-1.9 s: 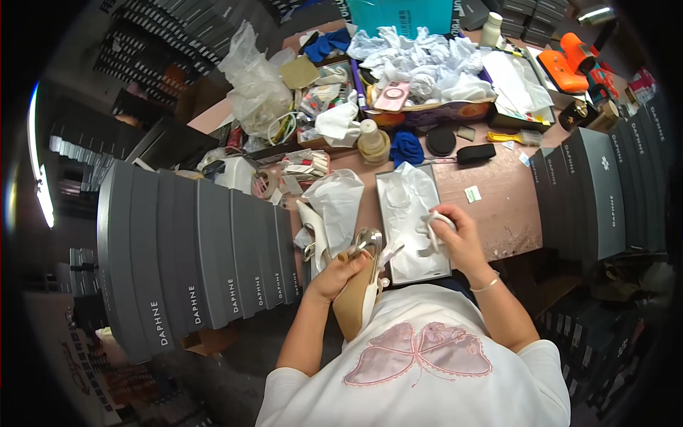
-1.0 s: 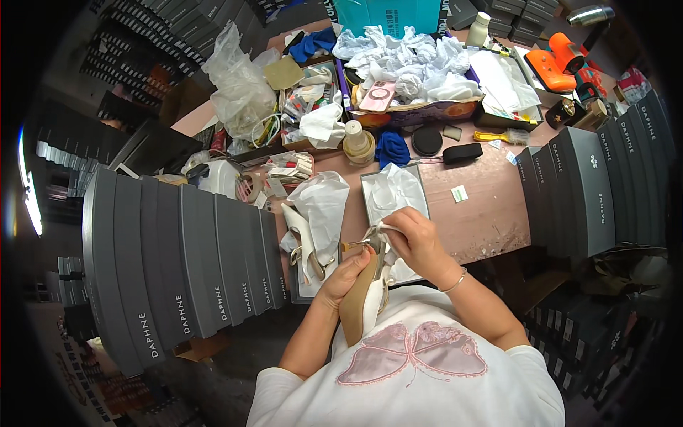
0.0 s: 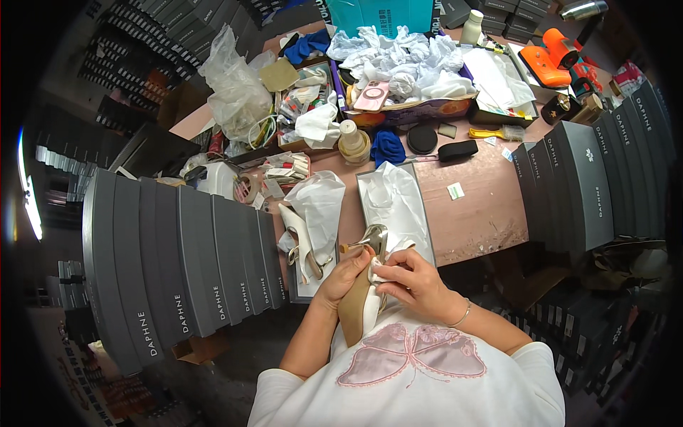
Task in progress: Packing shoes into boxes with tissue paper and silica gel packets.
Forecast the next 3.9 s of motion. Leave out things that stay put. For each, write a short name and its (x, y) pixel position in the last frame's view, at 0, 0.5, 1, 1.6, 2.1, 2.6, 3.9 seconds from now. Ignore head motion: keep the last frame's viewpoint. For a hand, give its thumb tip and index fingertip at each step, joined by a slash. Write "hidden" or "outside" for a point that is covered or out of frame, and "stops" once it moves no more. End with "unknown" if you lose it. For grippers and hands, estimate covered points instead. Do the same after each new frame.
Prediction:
white high-heeled shoe: (361, 286) (373, 292) (376, 289) (381, 284) (380, 280) (402, 265) (481, 245)
small white wiping cloth: (379, 269) (408, 233) (434, 214) (452, 201) stops
black oblong brush: (458, 151) (458, 151) (458, 151) (447, 176) (404, 167) (429, 179) (439, 164)
white tissue shoe bag: (394, 203) (394, 203) (394, 203) (394, 203) (394, 203) (394, 203) (412, 181)
left hand: (365, 249)/(376, 255) (384, 265)/(392, 262) (385, 265)/(390, 259) (392, 277)/(390, 260) (393, 264)/(388, 246) (401, 276)/(400, 260) (396, 227)/(389, 225)
right hand: (382, 287)/(379, 271) (408, 247)/(406, 233) (430, 204)/(428, 195) (456, 178)/(449, 166) (420, 177)/(410, 157) (431, 199)/(425, 177) (514, 280)/(482, 259)

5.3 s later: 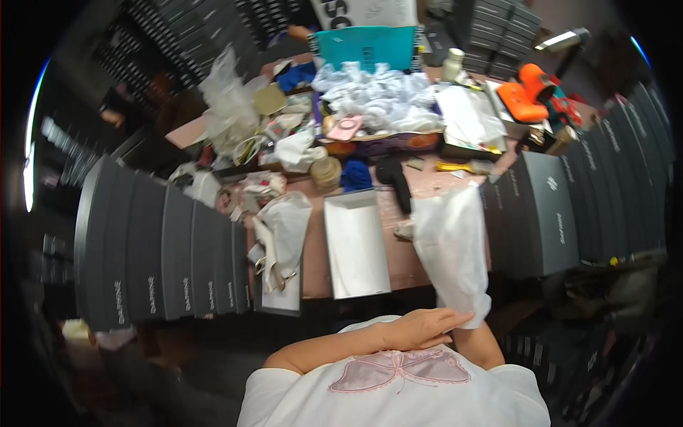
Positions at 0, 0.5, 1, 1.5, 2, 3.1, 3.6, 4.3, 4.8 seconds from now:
white high-heeled shoe: (268, 252) (271, 246) (349, 261) (390, 268) (330, 279) hidden hidden hidden hidden
white tissue shoe bag: (454, 251) (466, 235) stops
white tissue shoe bag: (288, 222) (288, 222) (288, 222) (284, 202) (293, 251) (355, 247) (314, 256) (420, 287) (342, 260)
white tissue paper sheet: (356, 249) (356, 249) (356, 249) (356, 249) (356, 249) (356, 249) (356, 249) (357, 251) (348, 206)
left hand: (443, 334)/(463, 308) (282, 274)/(262, 260) (314, 268)/(315, 254) (294, 213)/(293, 215) (275, 258)/(272, 261) (389, 325)/(410, 308) (295, 261)/(308, 255) (357, 251)/(365, 246) (319, 206)/(322, 200)
right hand: (431, 248)/(426, 239) (364, 297)/(359, 280) (371, 262)/(349, 261) (406, 306)/(394, 270) (345, 280)/(335, 276) (353, 231)/(349, 213) (299, 291)/(295, 258) (418, 300)/(422, 289) (356, 272)/(358, 252)

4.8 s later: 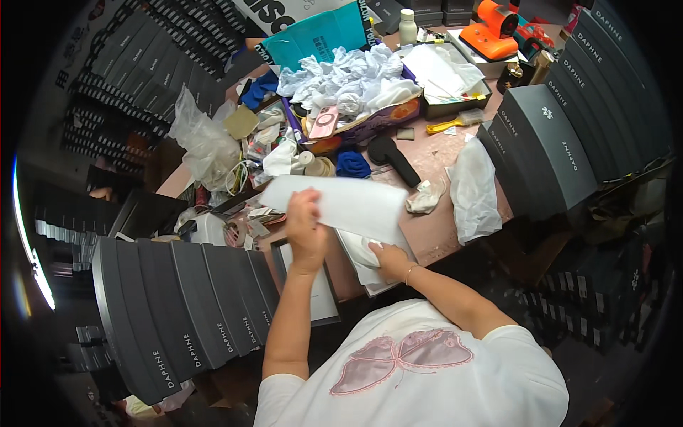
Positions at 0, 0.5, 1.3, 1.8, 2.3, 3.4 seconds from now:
white tissue shoe bag: (474, 192) (474, 192) (478, 182) (452, 193) (409, 246) hidden
white tissue shoe bag: (363, 256) (374, 276) hidden hidden hidden hidden
white tissue paper sheet: (347, 205) (362, 228) (359, 228) (359, 228) (359, 228) hidden
gray shoebox lid: (312, 288) (312, 288) (312, 288) (312, 288) (312, 288) (372, 231)
left hand: (318, 217)/(318, 211) (381, 247)/(381, 239) (428, 207)/(429, 207) (436, 201)/(457, 206) (387, 222)/(374, 203) (352, 270)/(340, 261)
right hand: (380, 263)/(375, 244) (391, 287)/(390, 262) (494, 200)/(506, 179) (464, 241)/(452, 238) (426, 271)/(420, 222) (387, 233)/(392, 215)

